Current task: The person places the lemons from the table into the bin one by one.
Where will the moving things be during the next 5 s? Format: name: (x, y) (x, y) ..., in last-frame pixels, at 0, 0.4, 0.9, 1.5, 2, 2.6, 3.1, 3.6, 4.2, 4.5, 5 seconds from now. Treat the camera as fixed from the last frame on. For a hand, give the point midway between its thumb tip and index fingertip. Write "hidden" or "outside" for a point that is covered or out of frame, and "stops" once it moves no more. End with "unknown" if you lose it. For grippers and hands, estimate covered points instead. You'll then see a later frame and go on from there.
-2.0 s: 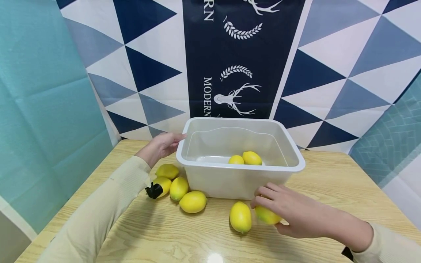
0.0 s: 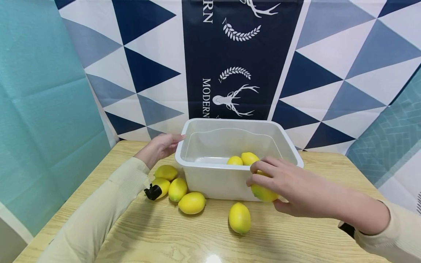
yellow lemon: (265, 189) (265, 179) (263, 167) (263, 157) (261, 147) (258, 136) (254, 129) (248, 124) (239, 126) (236, 135) (237, 156)
right hand: (268, 194) (266, 185) (265, 173) (264, 164) (261, 153) (260, 142) (255, 134) (250, 128) (242, 130) (240, 140) (241, 162)

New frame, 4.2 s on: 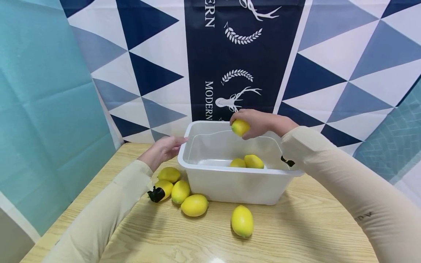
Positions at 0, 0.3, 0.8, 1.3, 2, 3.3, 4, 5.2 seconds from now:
yellow lemon: (241, 127) (238, 137) (239, 158) (234, 164) stops
right hand: (244, 132) (242, 142) (244, 164) (245, 155) (250, 151) (256, 168) (247, 203) (250, 225)

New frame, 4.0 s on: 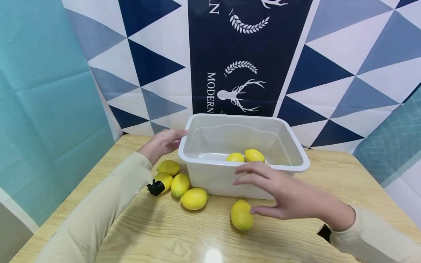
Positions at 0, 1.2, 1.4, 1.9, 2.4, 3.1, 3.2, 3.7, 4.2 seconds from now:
yellow lemon: (241, 216) (242, 217) (241, 217) (237, 219) (243, 220) (247, 225) (248, 225) (251, 223) (252, 218)
right hand: (249, 199) (251, 220) (248, 221) (241, 225) (245, 225) (249, 231) (250, 230) (256, 228) (257, 223)

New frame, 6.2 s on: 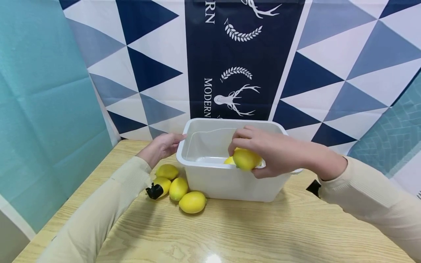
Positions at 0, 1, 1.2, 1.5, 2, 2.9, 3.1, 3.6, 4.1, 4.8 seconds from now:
yellow lemon: (247, 157) (242, 130) (241, 129) (239, 129) (237, 131) (234, 150) (235, 153) (245, 163) stops
right hand: (250, 166) (244, 138) (244, 135) (243, 134) (241, 137) (236, 155) (236, 155) (243, 146) (272, 140) (291, 136)

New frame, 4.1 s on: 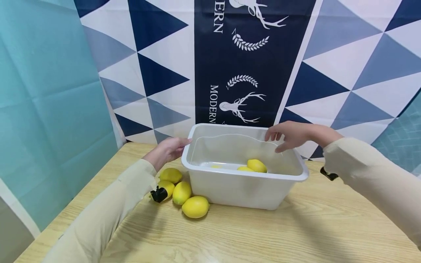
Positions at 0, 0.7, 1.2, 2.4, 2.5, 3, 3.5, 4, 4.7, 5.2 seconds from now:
yellow lemon: (195, 207) (195, 207) (195, 207) (195, 207) (195, 207) (195, 207) (195, 207) (197, 208) (196, 213) (195, 216)
left hand: (198, 140) (199, 141) (198, 141) (190, 171) (191, 176) (203, 196) (210, 206) (209, 210) (208, 213) (209, 220)
right hand: (277, 148) (296, 145) (298, 148) (301, 154) stops

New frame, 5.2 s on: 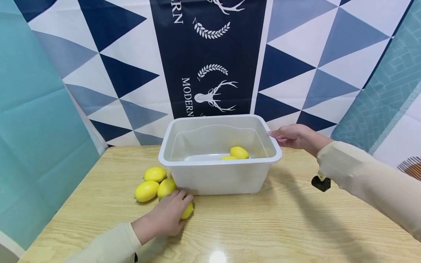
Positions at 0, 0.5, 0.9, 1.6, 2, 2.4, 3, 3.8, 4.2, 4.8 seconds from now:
yellow lemon: (182, 209) (182, 211) (183, 214) (184, 218) (185, 223) (188, 215) (198, 197) (195, 161) (195, 145) (195, 137)
left hand: (194, 210) (192, 213) (193, 215) (194, 221) (195, 227) (194, 220) (205, 203) (203, 169) (204, 153) (209, 143)

